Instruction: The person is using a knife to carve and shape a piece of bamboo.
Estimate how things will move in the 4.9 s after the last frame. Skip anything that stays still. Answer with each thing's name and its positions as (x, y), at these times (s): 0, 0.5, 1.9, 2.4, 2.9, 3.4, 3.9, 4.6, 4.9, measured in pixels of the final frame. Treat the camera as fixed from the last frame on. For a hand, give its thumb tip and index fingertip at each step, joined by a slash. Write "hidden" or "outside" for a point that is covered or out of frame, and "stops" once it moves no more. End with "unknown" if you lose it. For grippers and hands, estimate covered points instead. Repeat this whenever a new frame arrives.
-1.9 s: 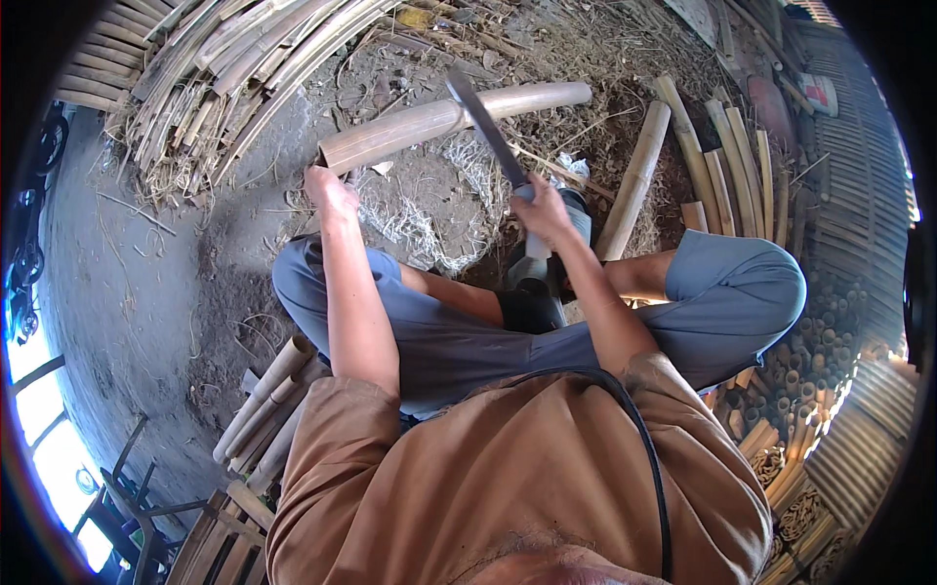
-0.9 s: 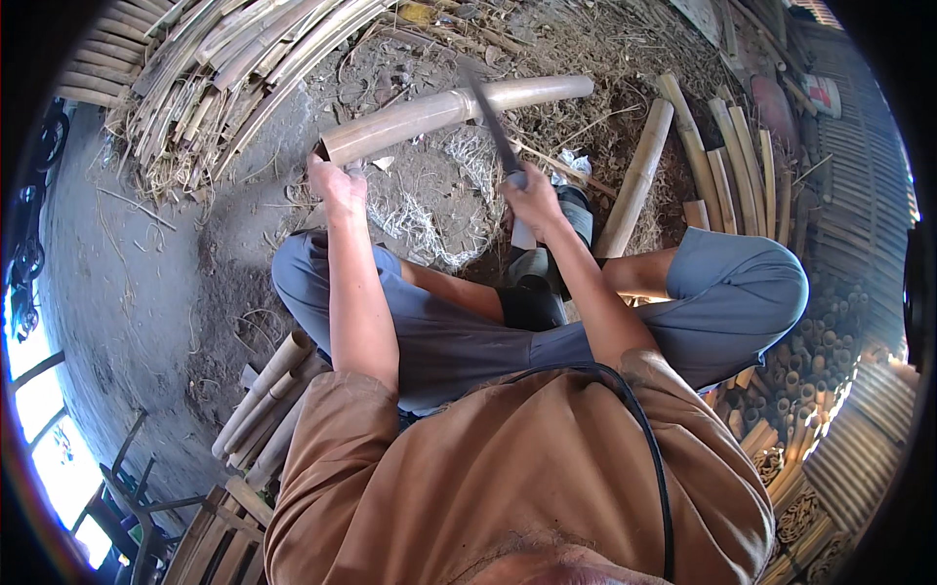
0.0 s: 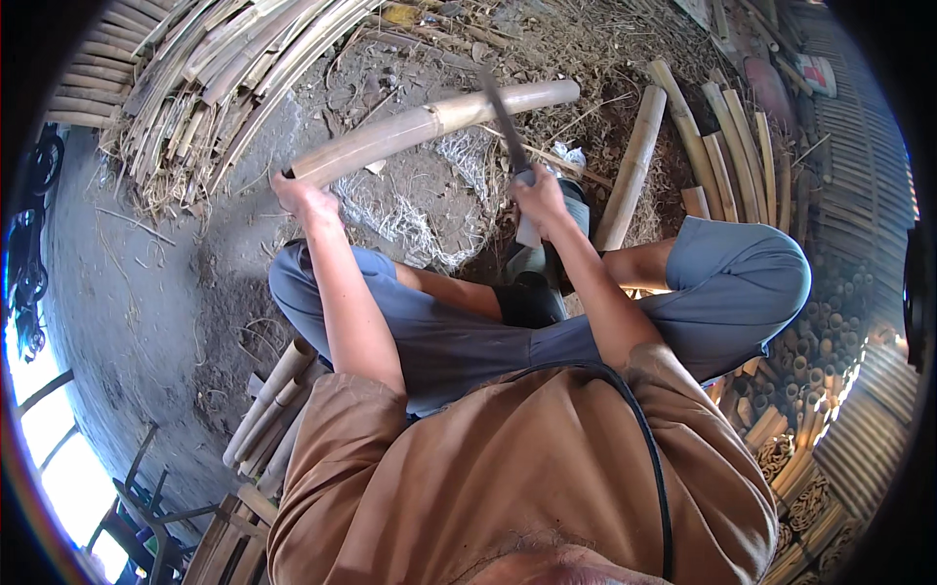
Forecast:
long knife with pale handle: (514, 149) (535, 149) (537, 143) (521, 144) (487, 151) (470, 161) (490, 145) (522, 142) (477, 162)
left hand: (276, 173)/(295, 159) (276, 162)/(290, 153) (303, 143)/(310, 141) (313, 141)/(322, 141) (311, 140)/(322, 141) (313, 140)/(327, 141) (311, 144)/(333, 145) (314, 141)/(318, 149) (308, 146)/(315, 148)
right hand: (512, 188)/(519, 178) (515, 180)/(524, 177) (527, 178)/(535, 172) (510, 184)/(519, 172) (499, 195)/(504, 179) (491, 203)/(495, 183) (503, 188)/(511, 172) (518, 186)/(531, 172) (490, 205)/(500, 190)

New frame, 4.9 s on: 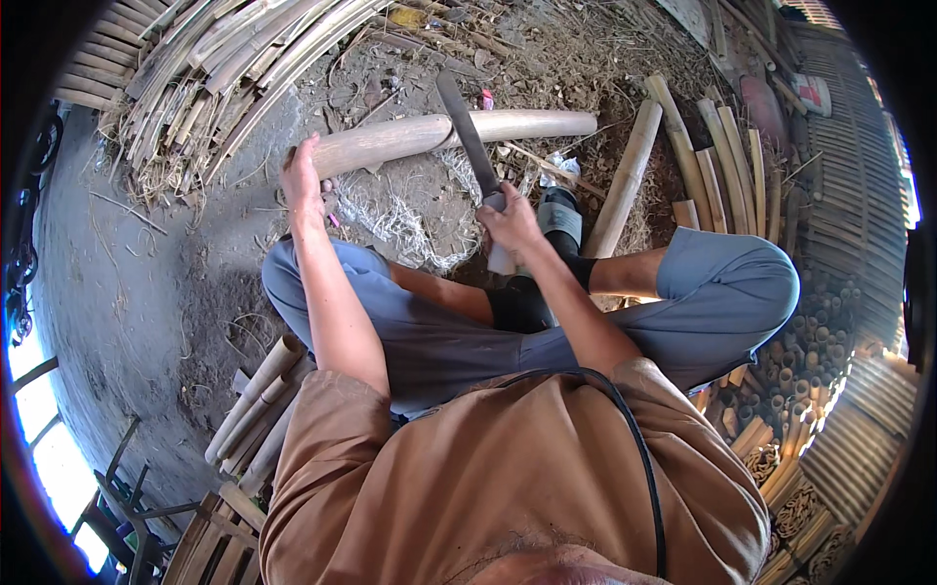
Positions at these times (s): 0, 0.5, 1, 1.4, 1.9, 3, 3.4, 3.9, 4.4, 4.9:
long knife with pale handle: (480, 165) (459, 166) (497, 157) (455, 163) (452, 169) (539, 158) (525, 155) (535, 155) stops
right hand: (491, 209)/(501, 194) (483, 213)/(491, 196) (505, 205)/(515, 191) (481, 216)/(487, 203) (475, 218)/(481, 204) (521, 193)/(530, 186) (511, 196)/(521, 187) (521, 191)/(529, 183) stops

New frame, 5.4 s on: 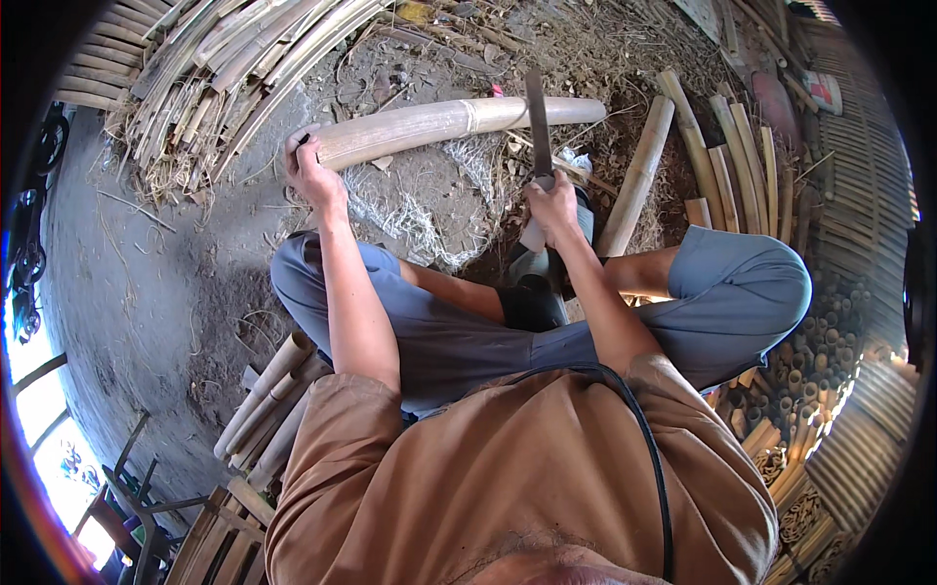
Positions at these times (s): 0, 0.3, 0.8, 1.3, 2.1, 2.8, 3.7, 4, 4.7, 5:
long knife with pale handle: (540, 149) (496, 156) (527, 148) (544, 147) (503, 148) (474, 163) (500, 153) (523, 146) (453, 167) (507, 151)
left hand: (310, 143)/(315, 133) (309, 150)/(313, 135) (314, 152)/(318, 132) (316, 152)/(319, 129) (301, 143)/(305, 142) (301, 142)/(311, 142) (311, 137)/(322, 139) (315, 134)/(326, 138) (322, 138)/(339, 152) (326, 130)/(342, 143)
right hand: (525, 193)/(532, 183) (506, 201)/(514, 187) (523, 192)/(532, 179) (527, 189)/(535, 180) (503, 200)/(512, 187) (493, 212)/(501, 190) (508, 202)/(517, 187) (513, 191)/(524, 181) (477, 212)/(484, 190) (504, 198)/(514, 184)

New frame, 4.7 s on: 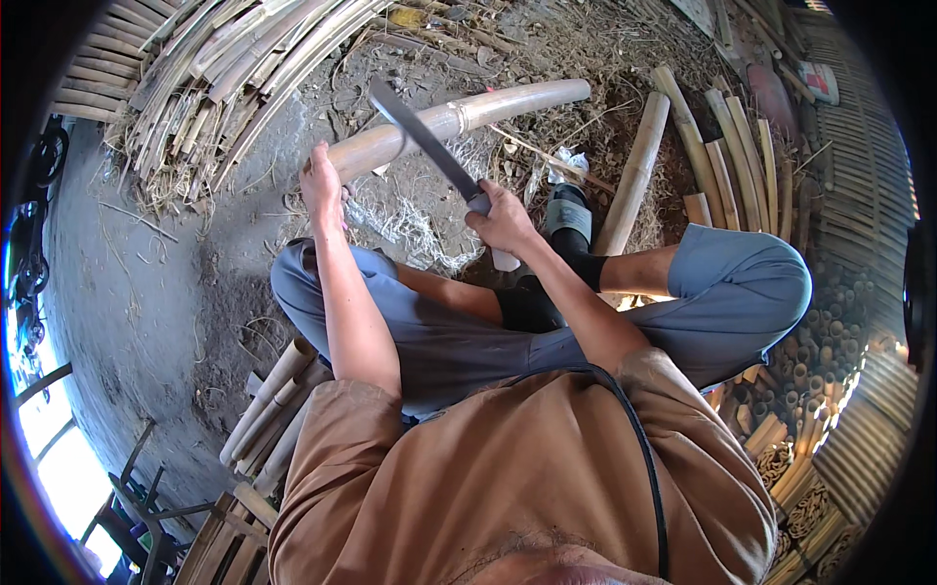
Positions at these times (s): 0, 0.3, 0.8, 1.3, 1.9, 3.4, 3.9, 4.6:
long knife with pale handle: (454, 170) (507, 154) (494, 153) (464, 162) (499, 148) (556, 145) (540, 149) (491, 155)
thick bamboo tube with middle node: (454, 117) (460, 114) (458, 114) (466, 112) (479, 113) (484, 110) (473, 109) (463, 109)
left hand: (324, 141)/(341, 155) (328, 133)/(344, 146) (335, 131)/(346, 137) (344, 141)/(350, 135) (362, 143)/(357, 129) (378, 142)/(362, 121) (357, 135)/(349, 126) (339, 136)/(342, 135)
right hand: (478, 214)/(484, 193) (505, 200)/(514, 187) (503, 201)/(514, 185) (488, 211)/(496, 192) (505, 201)/(512, 189) (544, 185)/(552, 172) (534, 195)/(544, 176) (511, 201)/(521, 179)

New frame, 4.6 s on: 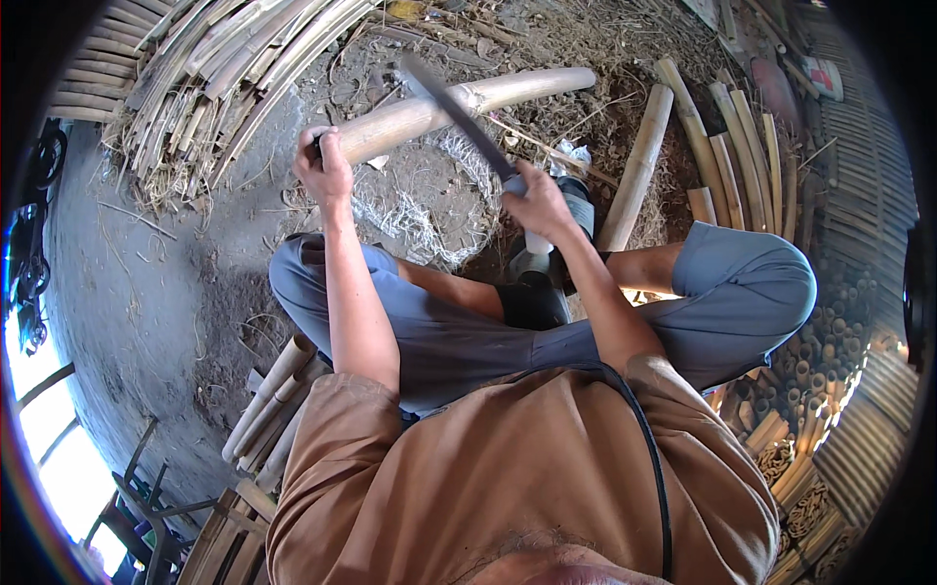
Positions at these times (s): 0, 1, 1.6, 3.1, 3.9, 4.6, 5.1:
long knife with pale handle: (488, 149) (532, 145) (499, 150) (505, 143) (494, 147) (531, 146) (515, 146)
right hand: (509, 196)/(519, 173) (525, 185)/(537, 174) (505, 199)/(516, 176) (511, 186)/(523, 172) (495, 193)/(505, 184) (523, 182)/(533, 175) (513, 188)/(520, 179)

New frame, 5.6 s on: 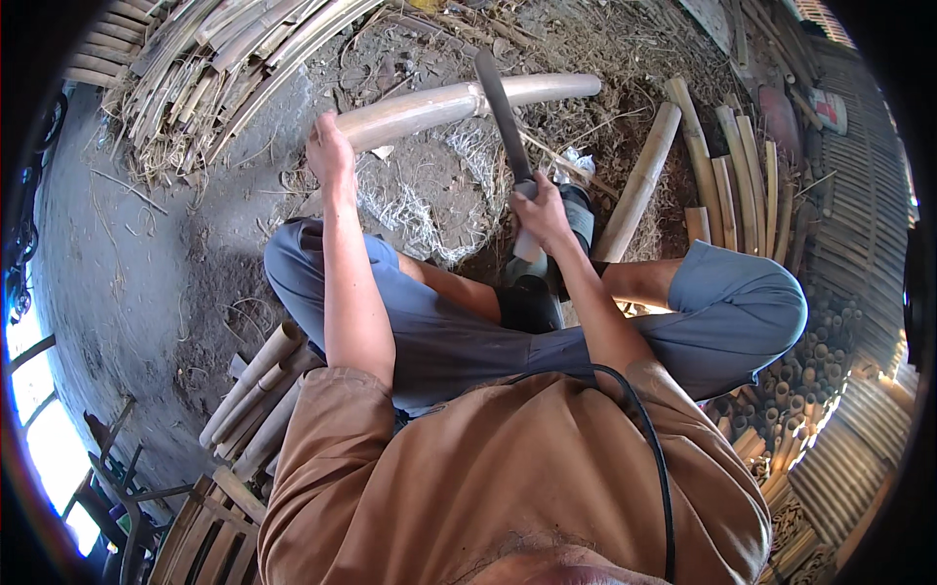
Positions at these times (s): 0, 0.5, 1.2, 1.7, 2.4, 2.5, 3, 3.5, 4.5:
long knife with pale handle: (515, 149) (494, 150) (531, 139) (551, 146) (705, 107) (761, 119) (811, 142) (852, 233) (840, 234)
thick bamboo tube with middle node: (467, 99) (464, 100) (466, 98) (476, 97) (464, 101) (468, 99) (477, 53) hidden hidden
left hand: (325, 112)/(336, 118) (324, 116)/(338, 119) (327, 114)/(334, 119) (342, 115)/(351, 114) (363, 125)/(355, 121) (362, 126)/(354, 123) (307, 128)/(321, 125) (722, 57)/(729, 69) (643, 216)/(641, 174)
right hand: (514, 191)/(520, 182) (500, 193)/(505, 181) (517, 184)/(523, 172) (534, 181)/(538, 172) (714, 182)/(732, 143) (766, 185)/(777, 150) (821, 155)/(800, 147) (855, 231)/(846, 227) (849, 243)/(841, 242)

